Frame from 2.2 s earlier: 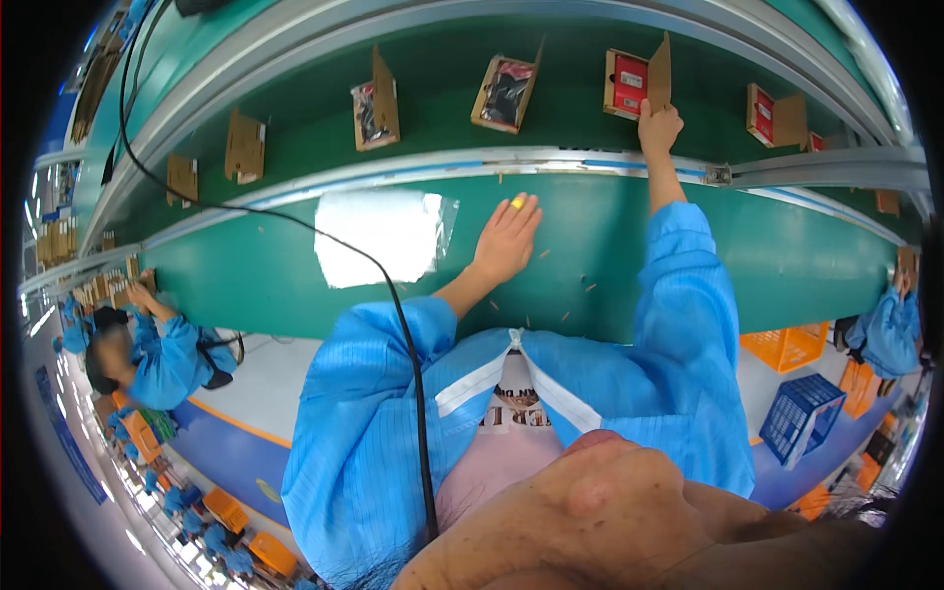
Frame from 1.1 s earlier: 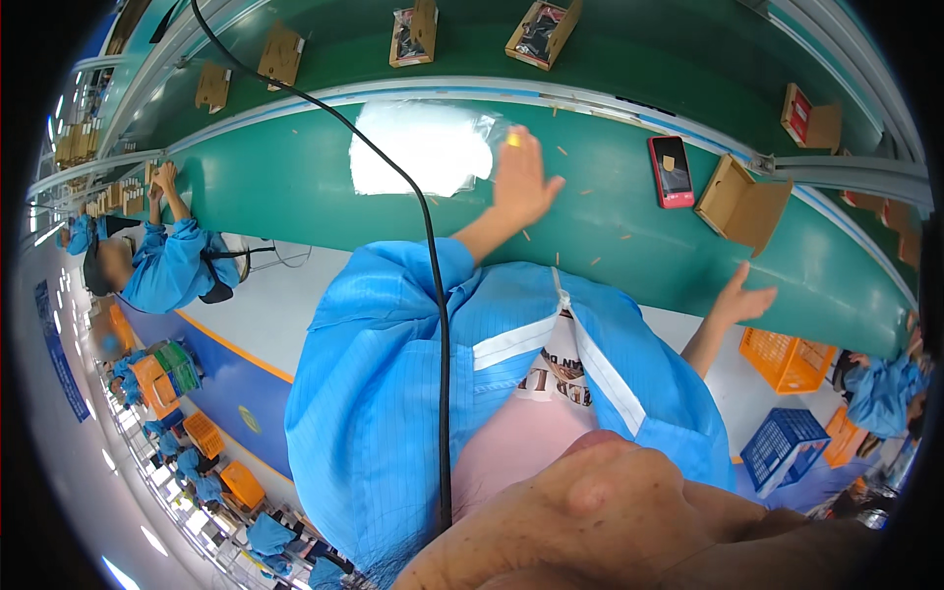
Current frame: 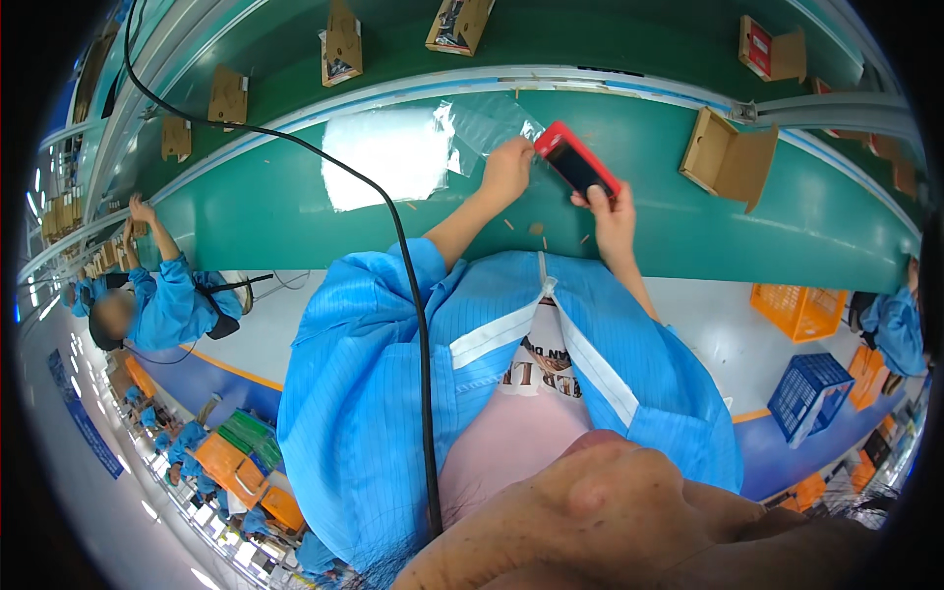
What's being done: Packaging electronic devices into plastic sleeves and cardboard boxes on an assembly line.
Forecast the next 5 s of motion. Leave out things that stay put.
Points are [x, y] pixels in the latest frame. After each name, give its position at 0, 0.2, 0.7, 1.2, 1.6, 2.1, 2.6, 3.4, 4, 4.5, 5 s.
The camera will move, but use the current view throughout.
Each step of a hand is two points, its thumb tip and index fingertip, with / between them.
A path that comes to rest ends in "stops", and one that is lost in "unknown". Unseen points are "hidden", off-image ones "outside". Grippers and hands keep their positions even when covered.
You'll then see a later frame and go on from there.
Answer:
brown cardboard box: [727, 159] [727, 159] [727, 159] [727, 159] [727, 159] [580, 125] [578, 121] [459, 2] stops
red handheld device: [577, 164] [551, 181] [577, 184] [583, 161] [532, 91] [560, 130] [560, 129] outside stops
clear plastic sleeve: [501, 124] [502, 129] [530, 148] [583, 169] [536, 97] [557, 127] [560, 131] outside stops
brown cardboard box: [771, 52] [771, 52] [771, 52] [771, 52] [771, 52] [771, 52] [771, 52] [771, 52] [687, 57] [624, 158] [716, 169]
red handheld device: [758, 47] [758, 47] [758, 47] [758, 47] [758, 47] [758, 47] [758, 47] [758, 47] [681, 58] [653, 112] [623, 166]
left hand: [530, 151]/[529, 149] [521, 141]/[520, 140] [567, 175]/[571, 164] [560, 160]/[565, 166] [539, 104]/[535, 88] [558, 144]/[550, 121] [552, 141]/[546, 106] [543, 145]/[537, 116] [547, 149]/[541, 120] [538, 146]/[536, 120] [489, 148]/[479, 142]
right hand: [595, 186]/[598, 181] [568, 207]/[580, 208] [614, 185]/[584, 184] [602, 177]/[586, 170] [724, 194]/[751, 205] [590, 154]/[591, 153] [588, 152]/[589, 151] [628, 37]/[648, 32] [710, 89]/[711, 83] [661, 199]/[662, 171] [668, 222]/[676, 237]

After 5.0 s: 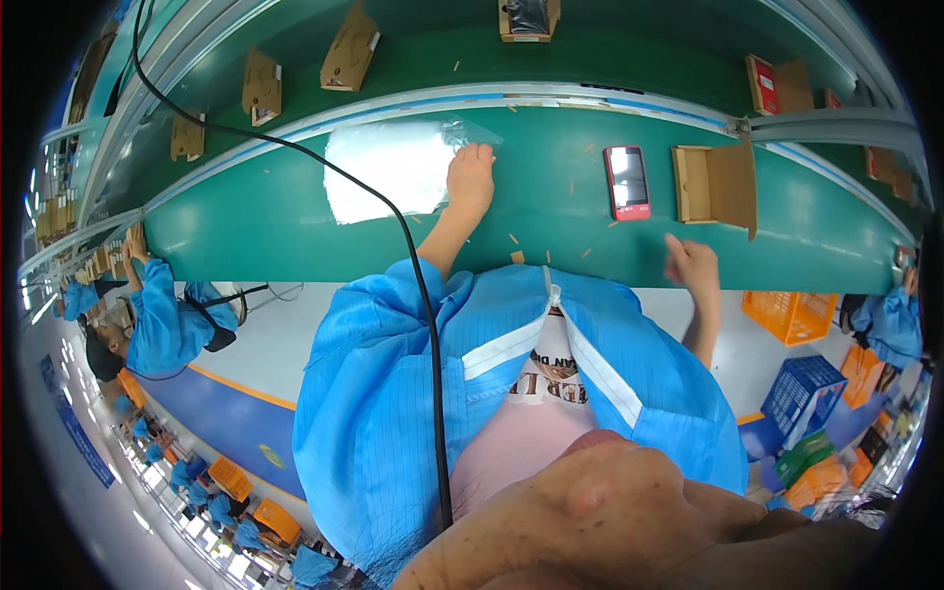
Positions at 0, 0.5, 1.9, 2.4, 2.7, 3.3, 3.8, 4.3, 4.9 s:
brown cardboard box: [714, 186] [714, 186] [714, 186] [714, 186] [714, 186] [714, 186] [714, 186] [714, 186] [587, 142]
red handheld device: [627, 183] [612, 181] [569, 175] [545, 180] [544, 176] [546, 172] [585, 160] [551, 131] [566, 145]
clear plastic sleeve: [472, 142] [458, 137] [488, 144] [478, 141] [476, 147] [521, 147] [578, 159] [558, 146] [563, 140]
left hand: [496, 163]/[485, 157] [471, 162]/[470, 161] [518, 166]/[513, 165] [502, 153]/[502, 156] [502, 159]/[499, 156] [544, 195]/[550, 185] [552, 192]/[551, 184] [555, 146]/[558, 142] [562, 171]/[556, 153]
right hand: [670, 238]/[678, 252] [601, 162]/[622, 142] [583, 201]/[584, 188] [564, 207]/[572, 196] [559, 204]/[565, 195] [580, 190]/[565, 195] [589, 194]/[576, 186] [693, 241]/[697, 235] [599, 171]/[597, 169]

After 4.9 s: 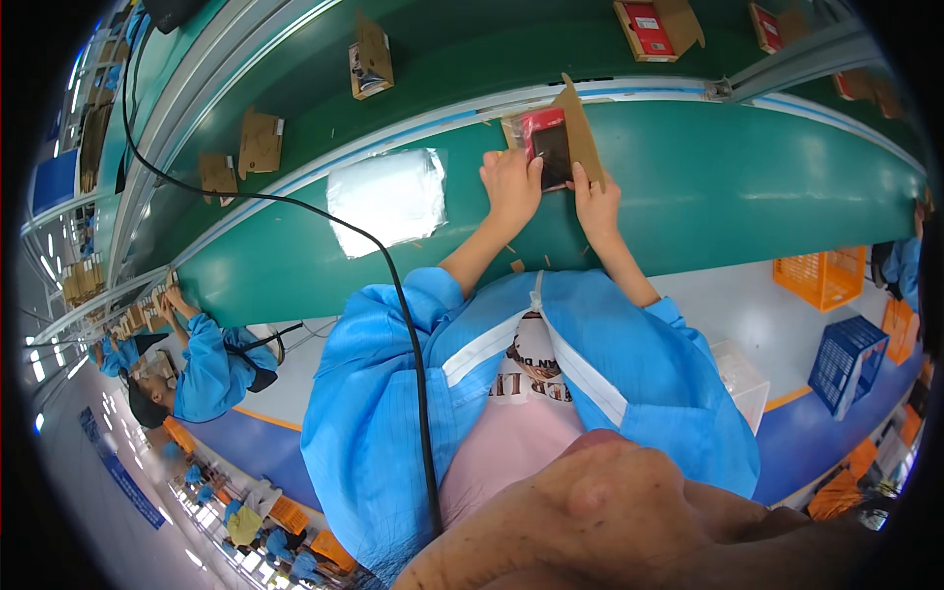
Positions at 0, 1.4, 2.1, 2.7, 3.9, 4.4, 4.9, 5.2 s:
brown cardboard box: [561, 140] [390, 60] stops
red handheld device: [547, 147] [388, 63] stops
clear plastic sleeve: [543, 143] [388, 63] stops
brown cardboard box: [658, 28] [592, 111] [698, 143] [698, 143] [698, 143] [698, 143] [674, 138] [565, 145]
red handheld device: [646, 29] [646, 29] [646, 29] [597, 145] [543, 182] [546, 169] [548, 119] [554, 152]
clear plastic sleeve: hidden hidden [467, 169] [485, 162] [537, 173] [538, 167] [545, 120] [549, 150]
left hand: [541, 174]/[533, 157] [522, 170]/[510, 145] [547, 210]/[513, 174] [513, 197]/[511, 182] [535, 194]/[542, 169] [534, 171]/[547, 177] [541, 139]/[538, 115] [555, 173]/[547, 157]
right hand: [578, 166]/[578, 165] [632, 133]/[616, 106] [693, 224]/[700, 237] [594, 124]/[604, 106] [593, 178]/[562, 189] [567, 197]/[561, 187] [676, 164]/[683, 177] [587, 173]/[592, 160]

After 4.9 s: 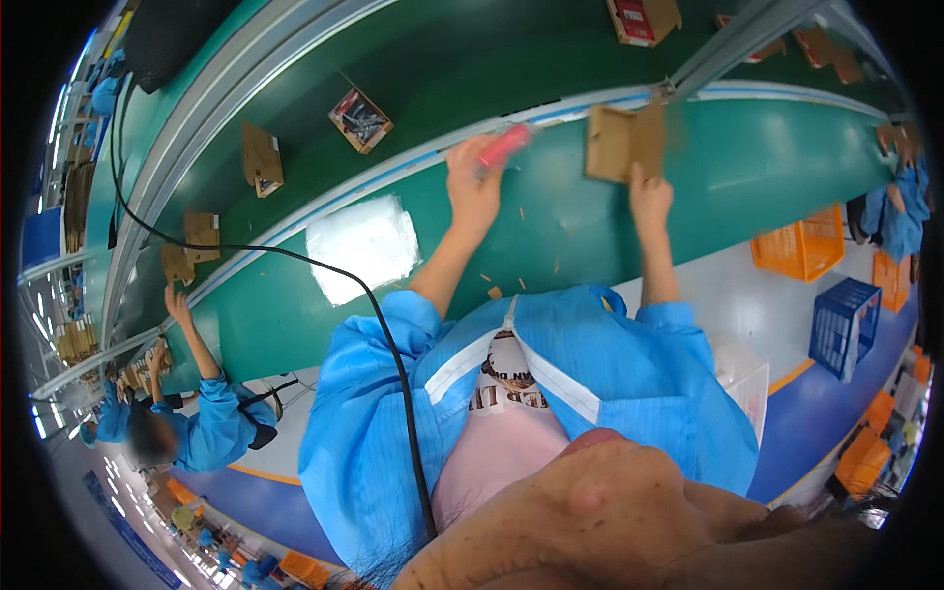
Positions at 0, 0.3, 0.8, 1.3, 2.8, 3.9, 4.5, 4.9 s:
brown cardboard box: [625, 145] [519, 168] [507, 169] [346, 101] stops
red handheld device: [501, 147] [514, 178] [514, 179] [433, 64] hidden hidden hidden hidden
clear plastic sleeve: [501, 149] [510, 177] [515, 180] [433, 64] hidden hidden hidden hidden
red handheld device: [631, 19] [631, 19] [631, 19] [631, 19] [631, 19] [505, 205] [480, 201] [496, 198]
clear plastic sleeve: hidden hidden hidden hidden [390, 224] [436, 189] [449, 187] [487, 199]
left hand: [497, 167]/[491, 145] [516, 198]/[507, 183] [511, 192]/[508, 159] [485, 185]/[471, 162] [474, 231]/[437, 210] [472, 197]/[469, 198] [489, 220]/[486, 217] [519, 235]/[520, 227]
right hand: [631, 169]/[641, 180] [547, 192]/[549, 179] [542, 193]/[544, 180] [529, 71]/[553, 61] [702, 186]/[739, 180] [532, 220]/[540, 217] [525, 197]/[516, 206] [528, 206]/[526, 196]

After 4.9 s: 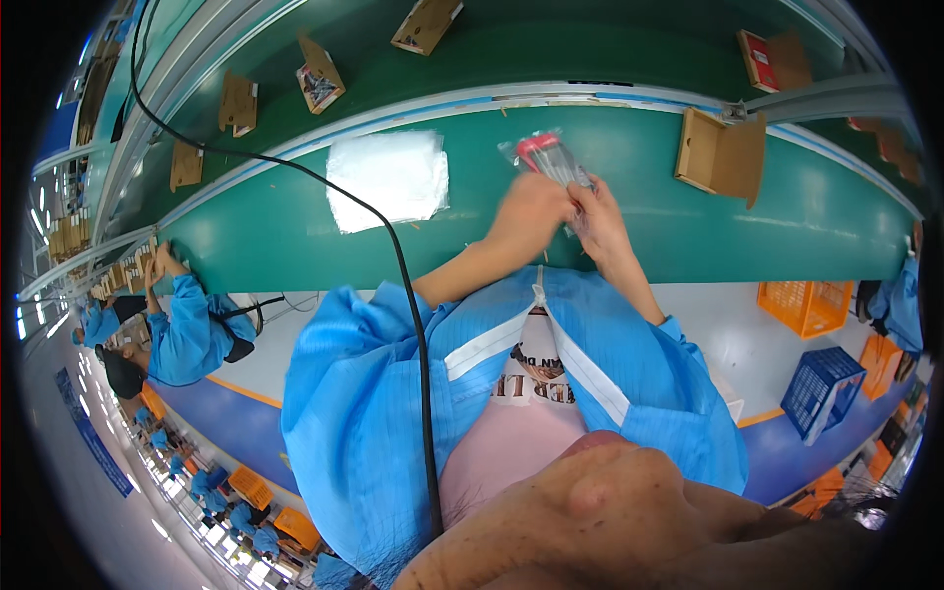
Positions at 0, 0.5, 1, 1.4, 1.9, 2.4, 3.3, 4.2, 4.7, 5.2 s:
brown cardboard box: [720, 155] [720, 155] [593, 125] [576, 127] outside [449, 27] stops
red handheld device: [553, 165] [528, 127] [609, 142] [574, 131] outside [445, 25] stops
clear plastic sleeve: [547, 165] [536, 133] [609, 141] [575, 133] outside [445, 25] stops
brown cardboard box: [773, 62] [773, 62] [773, 62] [773, 62] [773, 62] [726, 50] [704, 150] stops
red handheld device: [760, 62] [760, 62] [760, 62] [760, 62] [760, 62] [714, 45] [599, 169] [603, 168] [522, 179] [520, 166]
clear plastic sleeve: hidden hidden hidden hidden hidden hidden hidden [488, 156] [481, 154] [507, 166]
left hand: [562, 210]/[564, 202] [510, 133]/[511, 126] [573, 156]/[578, 136] [556, 151]/[558, 120] [536, 127]/[527, 105] [546, 134]/[537, 109] [488, 165]/[462, 139] [510, 171]/[509, 169] [488, 156]/[491, 152] [551, 205]/[562, 184]
right hand: [575, 181]/[573, 169] [682, 207]/[711, 200] [605, 163]/[607, 159] [592, 162]/[593, 153] [590, 47]/[606, 41] [729, 66]/[735, 77] [707, 186]/[718, 183] [612, 151]/[617, 145] [543, 202]/[556, 196] [593, 173]/[561, 179]

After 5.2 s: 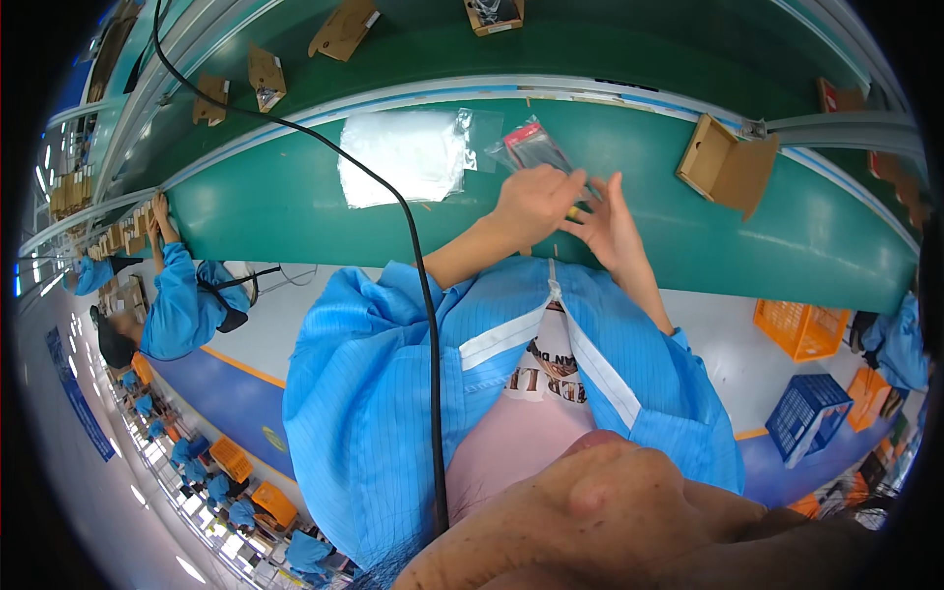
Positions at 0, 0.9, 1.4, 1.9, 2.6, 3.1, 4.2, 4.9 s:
brown cardboard box: [727, 167] [727, 167] [616, 132] [610, 136] [592, 14] stops
red handheld device: [541, 158] [558, 101] [593, 131] [594, 138] [583, 21] stops
clear plastic sleeve: [531, 155] [561, 109] [593, 130] [594, 140] [583, 21] stops
clear plastic sleeve: hidden hidden [484, 139] [484, 139] [475, 139] [484, 153] [460, 121] [501, 156]
left hand: [570, 200]/[584, 180] [557, 118]/[554, 106] [584, 152]/[580, 127] [580, 149]/[588, 120] [528, 160]/[518, 138] [534, 161]/[532, 141] [533, 151]/[528, 146] [541, 164]/[537, 163]
right hand: [614, 173]/[580, 176] [730, 203]/[747, 211] [619, 169]/[619, 164] [615, 167]/[618, 165] [608, 138]/[629, 116] [583, 185]/[593, 159] [646, 170]/[657, 147] [652, 174]/[670, 154]

